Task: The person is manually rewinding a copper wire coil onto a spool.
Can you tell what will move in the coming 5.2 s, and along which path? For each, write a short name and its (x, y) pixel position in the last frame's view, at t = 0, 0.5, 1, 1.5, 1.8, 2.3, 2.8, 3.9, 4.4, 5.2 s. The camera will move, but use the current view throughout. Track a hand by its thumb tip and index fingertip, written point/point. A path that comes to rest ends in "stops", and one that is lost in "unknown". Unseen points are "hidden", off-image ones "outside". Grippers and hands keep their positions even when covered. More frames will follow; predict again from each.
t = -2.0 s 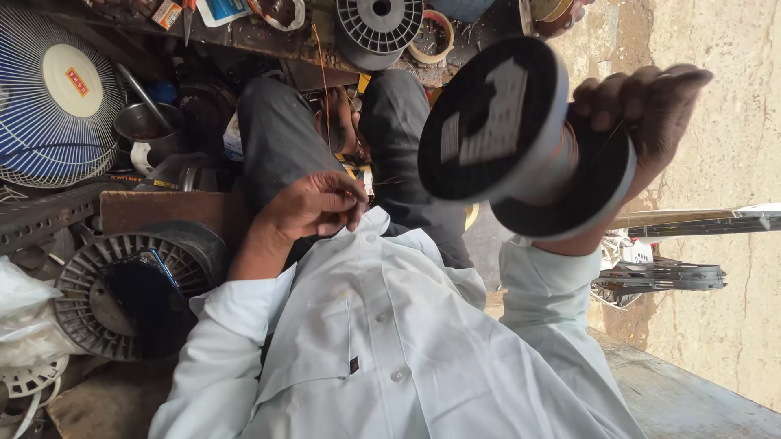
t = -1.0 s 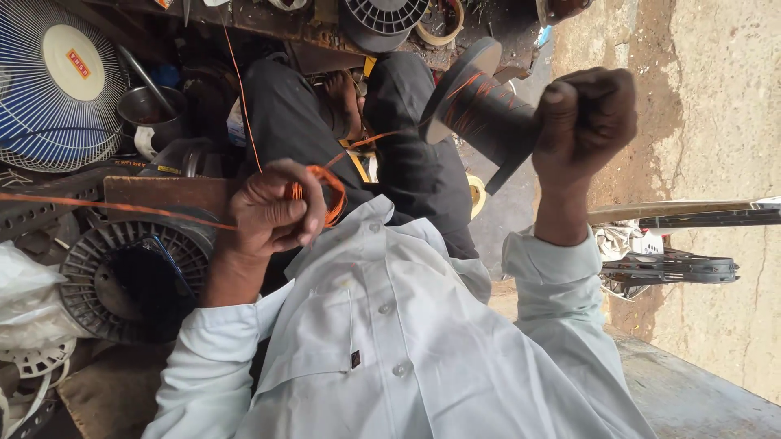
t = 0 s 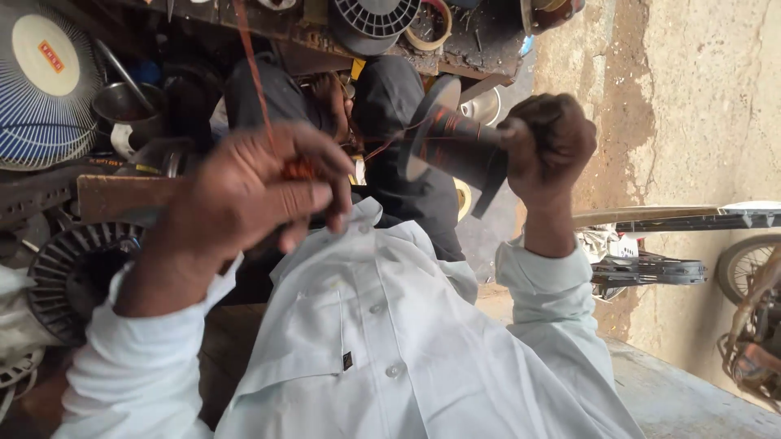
black plastic spool with copper wire: (461, 146) (516, 169) (473, 145) (500, 193) (516, 163) (505, 275) (460, 170) (464, 174) (466, 178) (466, 165)
copper wire coil: (303, 171) (362, 185) (325, 164) (354, 158) (333, 224) (349, 150) (322, 159) (365, 161) (375, 171) (369, 164)
left hand: (325, 195)/(341, 174) (361, 177)/(370, 151) (348, 184)/(369, 147) (336, 138)/(358, 122) (284, 228)/(332, 222) (351, 128)/(364, 122) (337, 165)/(355, 161) (379, 168)/(384, 156) (374, 168)/(380, 149) (371, 164)/(377, 141)
right hand: (509, 116)/(523, 128) (680, 102)/(648, 96) (505, 133)/(524, 144) (652, 146)/(616, 156) (644, 122)/(638, 131) (611, 230)/(598, 221) (488, 144)/(507, 147) (393, 186)/(404, 153) (422, 162)/(414, 155) (445, 132)/(458, 110)

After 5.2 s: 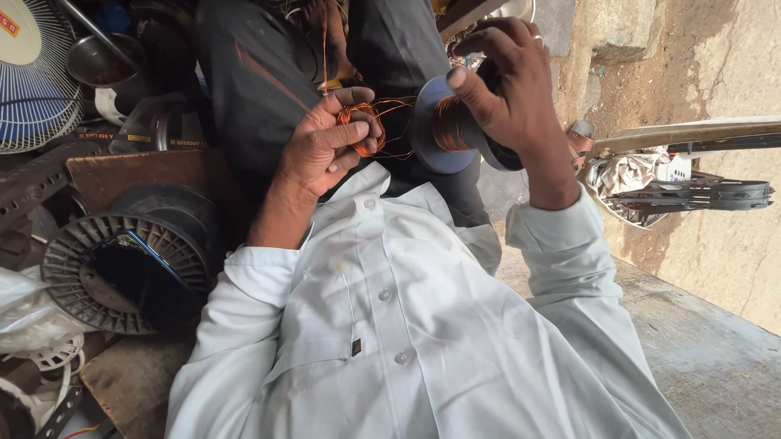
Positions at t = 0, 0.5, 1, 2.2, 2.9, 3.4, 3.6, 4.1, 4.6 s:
black plastic spool with copper wire: (473, 122) (487, 108) (556, 90) (588, 43) (527, 102) (536, 224) (520, 122) (551, 245) (571, 121)
copper wire coil: (361, 129) (337, 118) (297, 109) (307, 189) (307, 194) (317, 114) (303, 197) (317, 135) (377, 184)
left hand: (363, 129)/(368, 99) (352, 114)/(354, 96) (271, 96)/(280, 70) (324, 221)/(334, 213) (315, 234)/(320, 226) (286, 92)/(286, 62) (313, 242)/(321, 232) (288, 131)/(292, 94) (367, 178)/(378, 147)
right hand: (446, 86)/(461, 54) (481, 150)/(527, 42) (561, 145)/(647, 16) (565, 100)/(691, 6) (512, 148)/(589, 42) (645, 286)/(590, 135) (516, 182)/(585, 71) (661, 296)/(620, 144) (646, 212)/(687, 51)

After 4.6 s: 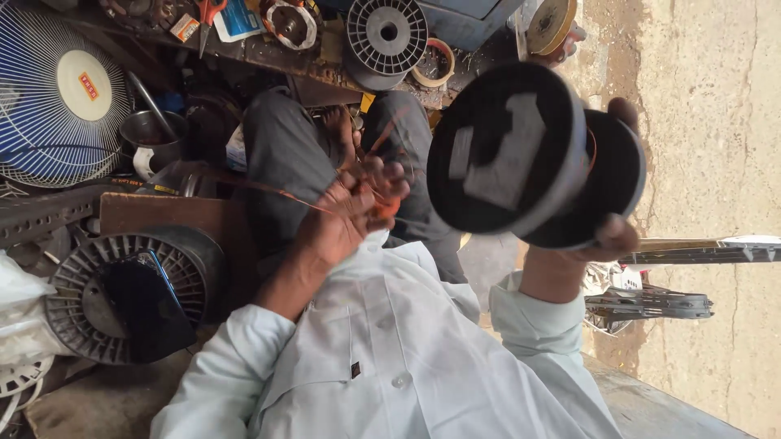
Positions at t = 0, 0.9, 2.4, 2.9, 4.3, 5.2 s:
black plastic spool with copper wire: (539, 161) (548, 168) (559, 270) (604, 131) (553, 147) (573, 132)
copper wire coil: (381, 202) (373, 174) (326, 125) (368, 223) (353, 234) (359, 222)
left hand: (373, 196)/(385, 172) (358, 174)/(363, 112) (296, 110)/(298, 64) (360, 228)/(391, 190) (335, 245)/(365, 163) (359, 230)/(381, 184)
right hand: (593, 220)/(617, 115) (598, 232)/(638, 122) (624, 296)/(573, 195) (660, 186)/(679, 123) (552, 183)/(628, 124) (615, 179)/(657, 101)

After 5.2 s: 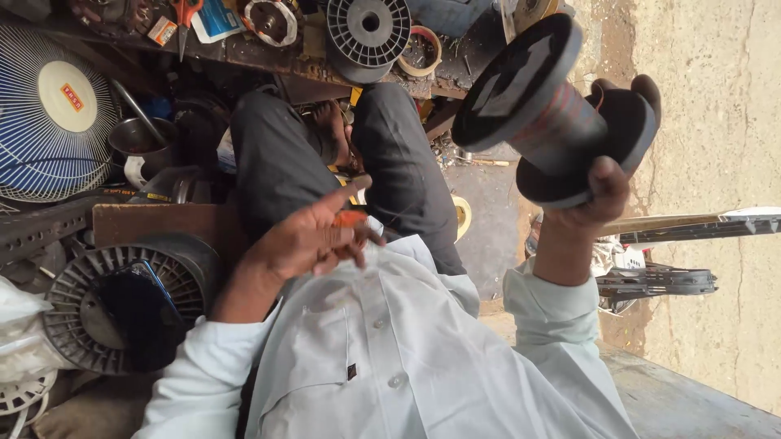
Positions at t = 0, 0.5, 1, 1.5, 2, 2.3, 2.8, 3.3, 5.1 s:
black plastic spool with copper wire: (555, 119) (488, 191) (635, 103) (609, 113) (606, 116) (606, 115) (607, 115) (613, 104) (623, 110)
copper wire coil: (348, 223) (205, 162) (295, 226) (298, 217) (292, 220) (289, 217) (288, 214) (285, 214) (306, 184)
left hand: (348, 231)/(368, 183) (166, 181)/(182, 97) (309, 240)/(330, 220) (300, 243)/(314, 232) (289, 243)/(302, 236) (291, 237)/(303, 231) (293, 234)/(303, 228) (291, 233)/(300, 230) (294, 174)/(311, 158)
right hand: (598, 166)/(637, 83) (499, 226)/(511, 142) (678, 139)/(735, 102) (704, 130)/(661, 91) (684, 132)/(675, 91) (683, 134)/(674, 88) (697, 135)/(673, 92) (631, 142)/(715, 106) (682, 178)/(704, 149)

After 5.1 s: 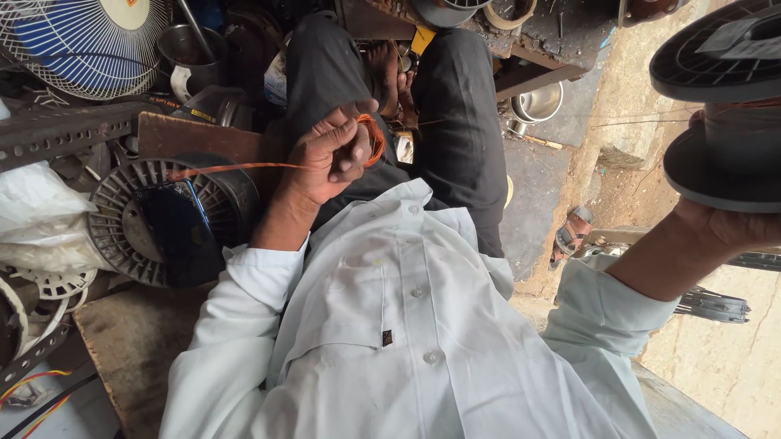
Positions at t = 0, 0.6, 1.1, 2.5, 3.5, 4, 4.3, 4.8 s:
black plastic spool with copper wire: (732, 116) (704, 135) (675, 132) (615, 138) (688, 180) (607, 192) (623, 235) (657, 171)
copper wire coil: (367, 140) (424, 163) (417, 154) (365, 118) (436, 218) (412, 237) (447, 165) (456, 246)
left hand: (358, 127)/(377, 112) (424, 135)/(442, 147) (413, 106)/(437, 140) (334, 126)/(346, 131) (430, 213)/(449, 205) (414, 259)/(443, 243) (434, 147)/(448, 125) (458, 245)/(484, 227)
right hand: outside (743, 174)/(778, 160) (730, 191)/(750, 162) (594, 162)/(690, 108) (742, 259)/outside (557, 225)/(654, 168) (736, 288)/(709, 159) (603, 201)/(754, 181)

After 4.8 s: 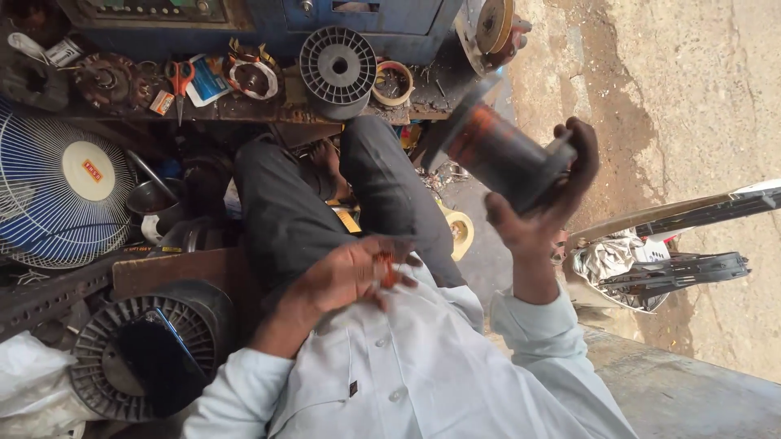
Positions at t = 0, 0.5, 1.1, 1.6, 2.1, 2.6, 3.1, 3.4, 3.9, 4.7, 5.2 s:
black plastic spool with copper wire: (498, 151) (474, 219) (498, 226) (552, 129) (551, 242) (558, 113) (490, 237) (527, 136) (494, 274) (486, 271) (536, 208)
copper wire coil: (386, 268) (335, 235) (338, 181) (334, 277) (297, 168) (340, 281) (259, 162) (311, 259) (267, 152) (266, 168) (355, 221)
left hand: (382, 267)/(409, 244) (226, 245)/(327, 174) (277, 178)/(320, 136) (339, 303)/(348, 228) (247, 175)/(276, 135) (316, 298)/(352, 228) (201, 185)/(234, 112) (277, 283)/(305, 190) (163, 169)/(219, 105) (86, 175)/(216, 75) (303, 186)/(348, 167)
right hand: (475, 188)/(564, 133) (490, 271)/(496, 176) (548, 271)/(567, 148) (529, 172)/(622, 121) (610, 267)/(573, 161) (559, 143)/(654, 112) (527, 266)/(501, 178) (528, 157)/(602, 94) (561, 303)/(505, 209) (515, 309)/(483, 214) (619, 244)/(607, 126)

